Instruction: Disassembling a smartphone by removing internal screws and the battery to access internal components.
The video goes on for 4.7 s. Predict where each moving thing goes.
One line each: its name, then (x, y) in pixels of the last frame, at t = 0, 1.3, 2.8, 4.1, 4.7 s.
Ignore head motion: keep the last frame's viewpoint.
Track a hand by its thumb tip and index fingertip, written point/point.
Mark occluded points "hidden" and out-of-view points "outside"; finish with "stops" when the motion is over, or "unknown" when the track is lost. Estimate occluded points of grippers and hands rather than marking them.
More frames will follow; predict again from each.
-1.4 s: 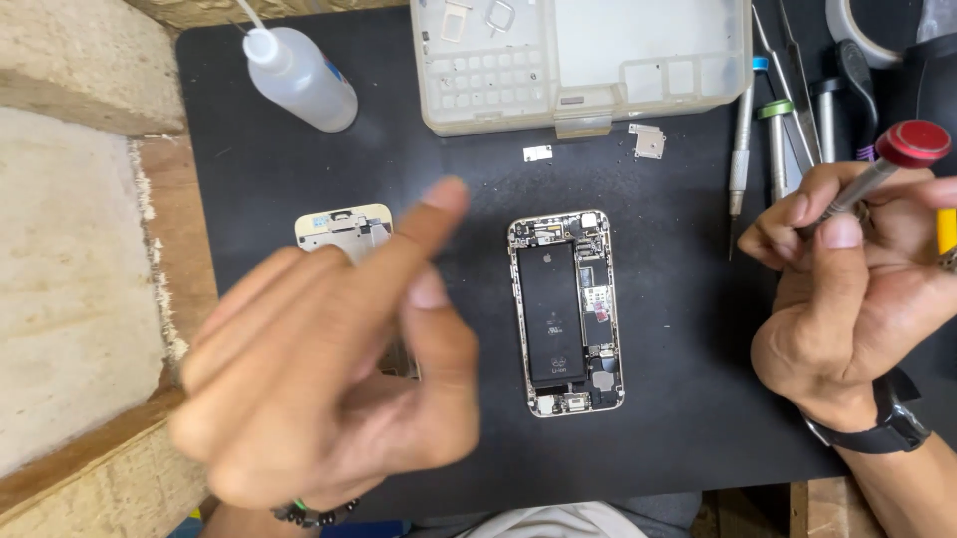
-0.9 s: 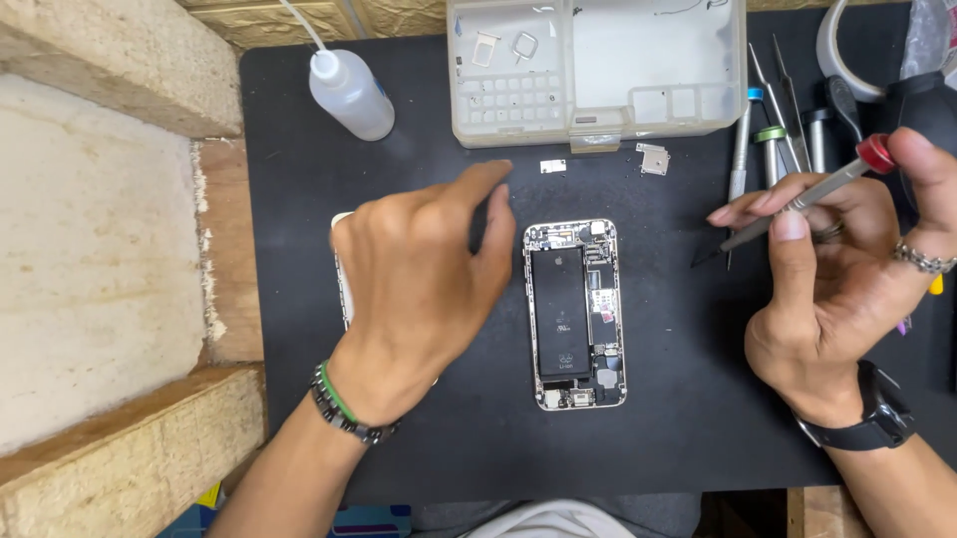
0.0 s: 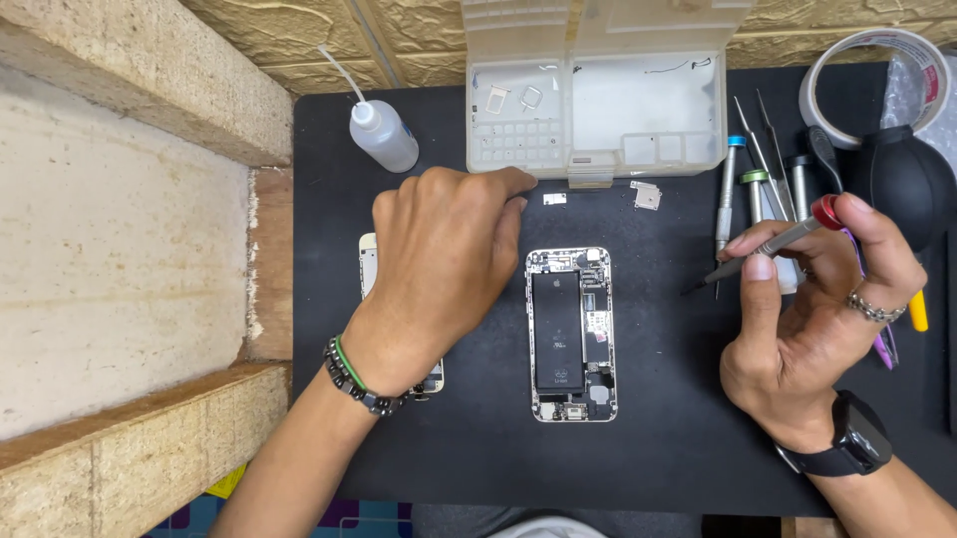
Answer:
red-capped screwdriver: (775, 244) (734, 224) (711, 187) stops
green-capped screwdriver: (755, 209) (755, 209) (757, 242) (674, 187) (556, 189)
left hand: (510, 204)/(523, 183) (471, 222)/(493, 209) (464, 206)/(478, 186) (431, 143)/(416, 162) (403, 136)/(385, 107)
right hand: (766, 254)/(838, 216) (717, 243)/(820, 142) (779, 226)/(798, 157) (655, 192)/(759, 139) (553, 196)/(606, 147)

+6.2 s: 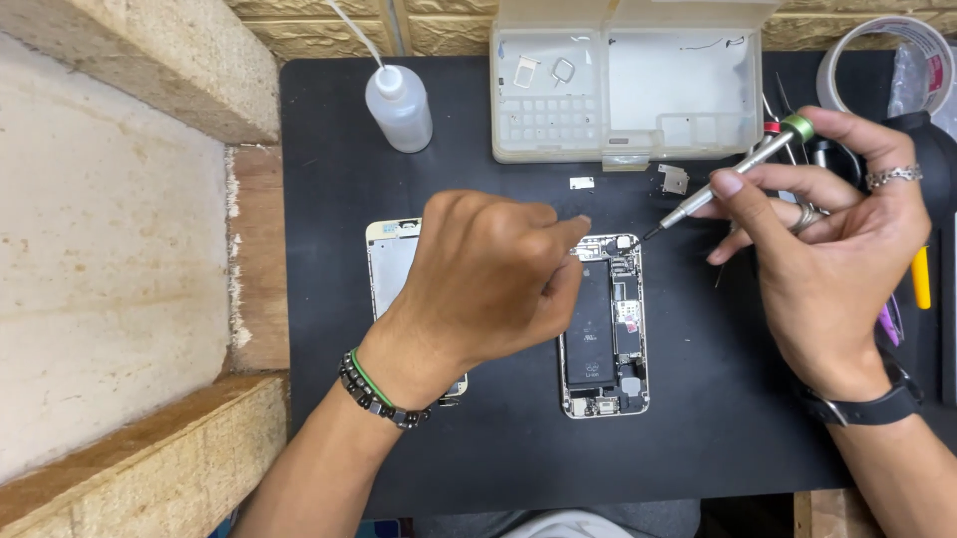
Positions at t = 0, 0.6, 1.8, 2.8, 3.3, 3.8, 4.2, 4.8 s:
green-capped screwdriver: (724, 182) (693, 187) (692, 185) (692, 239) (685, 234) (682, 229) (681, 246) (686, 229)
left hand: (537, 254)/(519, 283) (542, 252)/(525, 283) (547, 243)/(524, 281) (544, 247)/(523, 280) (540, 245)/(523, 283) (538, 248)/(522, 282) (549, 234)/(521, 284) (547, 240)/(521, 284)
right hand: (720, 172)/(811, 124) (696, 177)/(776, 134) (699, 170)/(779, 128) (653, 253)/(745, 195) (672, 241)/(777, 205) (648, 235)/(775, 198) (631, 250)/(671, 261) (663, 231)/(771, 208)

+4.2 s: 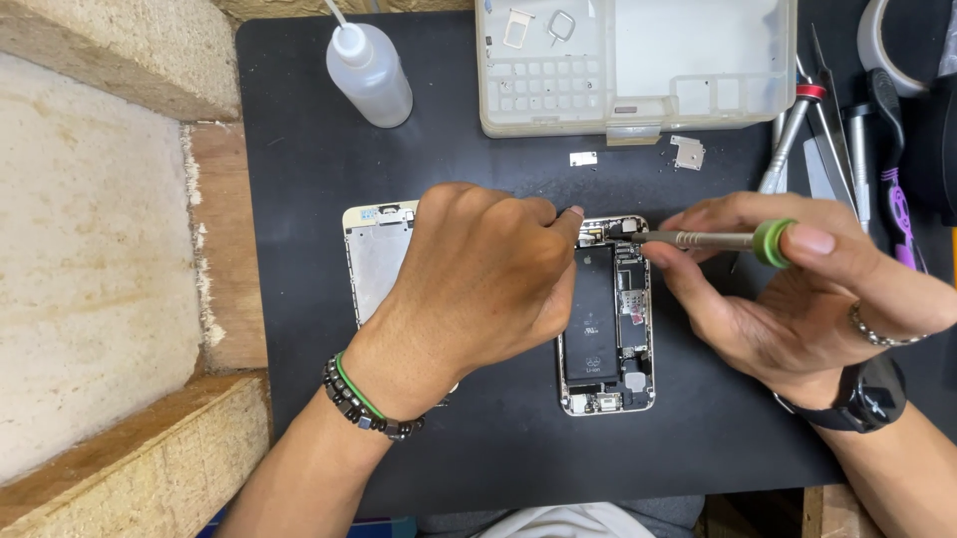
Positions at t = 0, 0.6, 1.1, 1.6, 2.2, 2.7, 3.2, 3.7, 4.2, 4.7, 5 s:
red-capped screwdriver: (779, 158) (779, 158) (779, 158) (779, 158) (779, 158) (779, 158) (801, 170) (847, 149) (847, 180) (881, 195) (885, 209)
green-capped screwdriver: (698, 239) (707, 226) (706, 228) (753, 219) (810, 142) stops
left hand: (547, 223)/(516, 279) (545, 229)/(516, 279) (548, 226)/(518, 276) (539, 239)/(519, 279) (553, 270)/(557, 284) (570, 254)/(610, 235) (575, 217)/(614, 209) (563, 203)/(600, 189) (465, 179)/(529, 149) (535, 183)/(563, 165) (546, 185)/(581, 156)
right hand: (640, 239)/(685, 252) (677, 220)/(817, 203) (648, 232)/(695, 211) (683, 202)/(891, 195) (802, 173)/(952, 13) (831, 139)/(887, 69) (799, 145)/(885, 43) (847, 112)/outside (791, 182)/(920, 149) (813, 181)/outside (813, 190)/(953, 169)

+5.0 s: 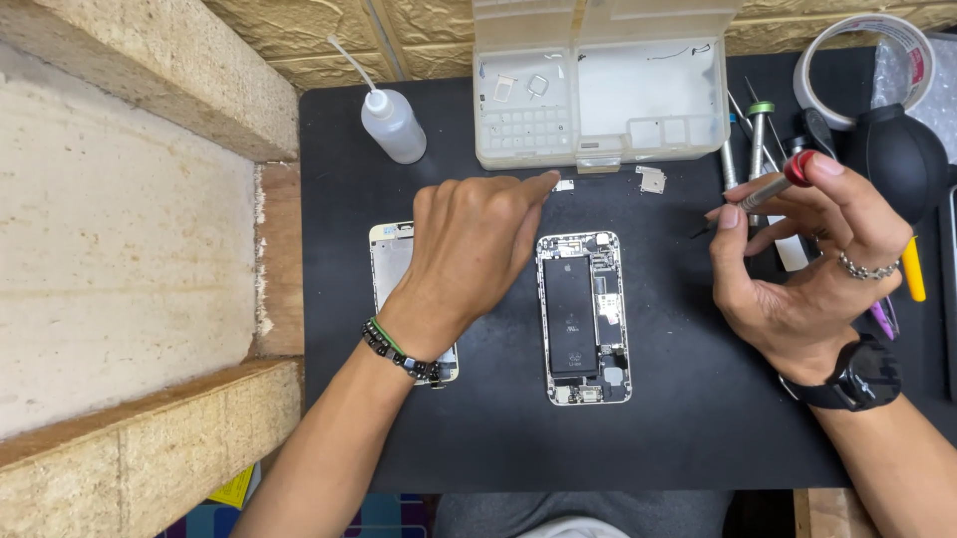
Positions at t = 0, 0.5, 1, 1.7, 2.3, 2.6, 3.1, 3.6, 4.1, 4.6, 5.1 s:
red-capped screwdriver: (755, 200) (758, 200) (758, 200) (755, 193) (693, 333) (692, 360) (688, 384) (680, 390) (671, 386) (678, 383) (723, 253)
small rectangular metal bracket: (562, 185) (564, 187) (563, 186) (540, 177) (522, 180) (521, 181) (521, 182) (521, 182) (521, 183) (539, 210) (621, 306)
left hand: (525, 201)/(554, 178) (558, 188)/(558, 183) (555, 184)/(554, 186) (523, 174)/(522, 189) (496, 176)/(496, 195) (489, 176)/(489, 202) (491, 176)/(492, 200) (491, 180)/(493, 202) (492, 179)/(493, 203) (511, 204)/(521, 222) (599, 287)/(601, 317)
right hand: (736, 198)/(813, 172) (733, 205)/(813, 179) (732, 204)/(815, 177) (744, 197)/(831, 155) (670, 365)/(646, 341) (639, 380)/(636, 353) (634, 409)/(622, 361) (627, 405)/(626, 364) (622, 400)/(629, 362) (633, 394)/(628, 365) (629, 313)/(645, 282)

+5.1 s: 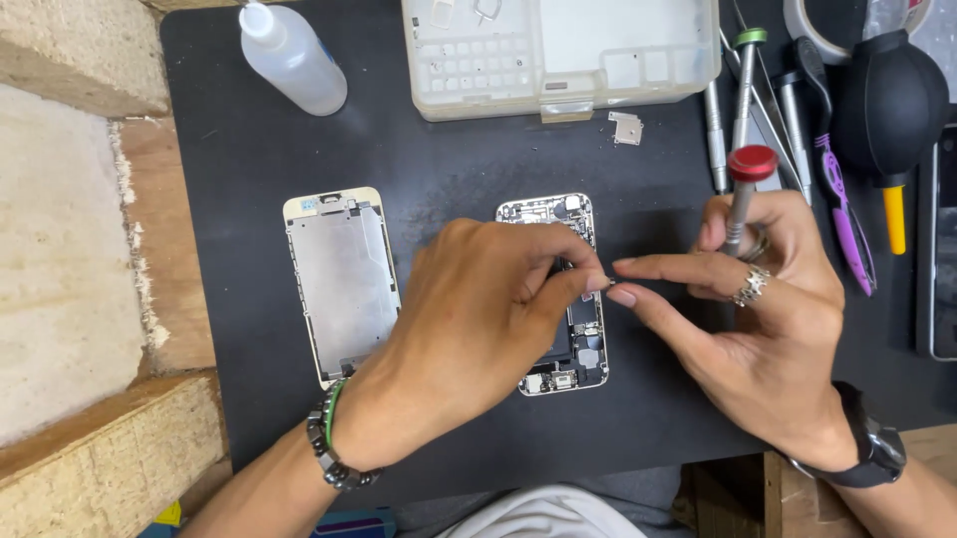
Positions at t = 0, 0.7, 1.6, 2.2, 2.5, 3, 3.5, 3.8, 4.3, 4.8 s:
red-capped screwdriver: (739, 218) (722, 229) (673, 275) (685, 291) (683, 288) (686, 283) (682, 292) (680, 293) (679, 295) (734, 251)
small rectangular metal bracket: (610, 282) (611, 295) (587, 329) (587, 329) (587, 329) (587, 329) (582, 329) (580, 330) (578, 330) (589, 331)
left hand: (589, 265)/(590, 299) (567, 276)/(595, 299) (549, 273)/(571, 297) (548, 269)/(569, 300) (554, 271)/(571, 297) (555, 274)/(566, 299) (554, 276)/(567, 298) (556, 275)/(568, 297) (554, 272)/(569, 295) (537, 187)/(526, 183)
right hand: (619, 290)/(638, 253) (609, 302)/(631, 267) (598, 335)/(601, 304) (602, 343)/(614, 312) (601, 343)/(609, 314) (605, 338)/(612, 312) (608, 340)/(608, 321) (606, 339)/(608, 321) (610, 342)/(608, 323) (725, 280)/(702, 297)

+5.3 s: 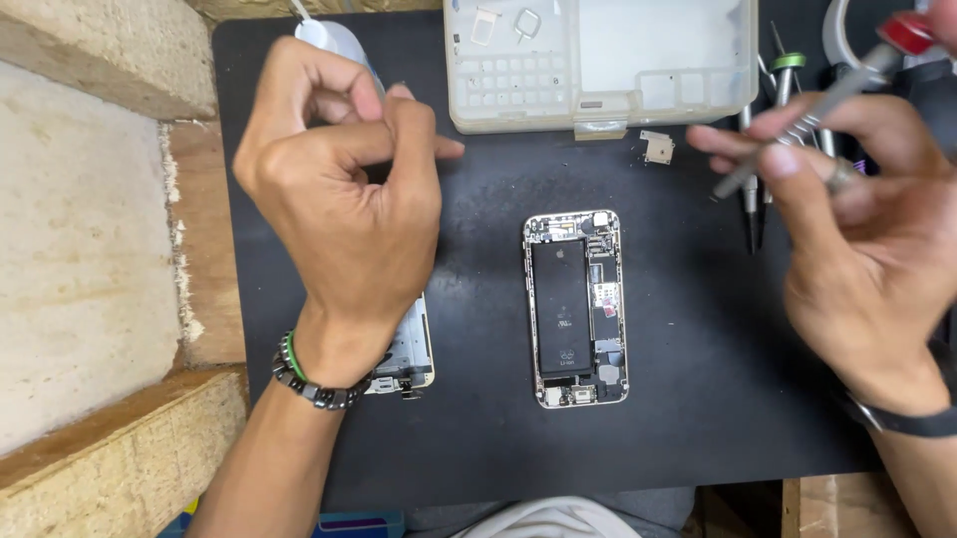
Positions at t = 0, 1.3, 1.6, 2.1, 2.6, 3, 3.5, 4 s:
red-capped screwdriver: (815, 115) (692, 108) (691, 110) (689, 109) (690, 108) (789, 140) (829, 255) (776, 288)
left hand: (398, 83)/(454, 143) (463, 125)/(456, 200) (467, 126)/(457, 196) (471, 127)/(466, 192) (479, 137)/(470, 201) (533, 197)/(502, 224) (580, 424)/(598, 367) (654, 453)/(618, 367)
right hand: (777, 143)/(791, 130) (666, 110)/(823, 63) (666, 109)/(821, 63) (665, 108)/(824, 60) (664, 106)/(824, 60) (763, 138)/(935, 65) (820, 254)/outside (768, 285)/(908, 236)

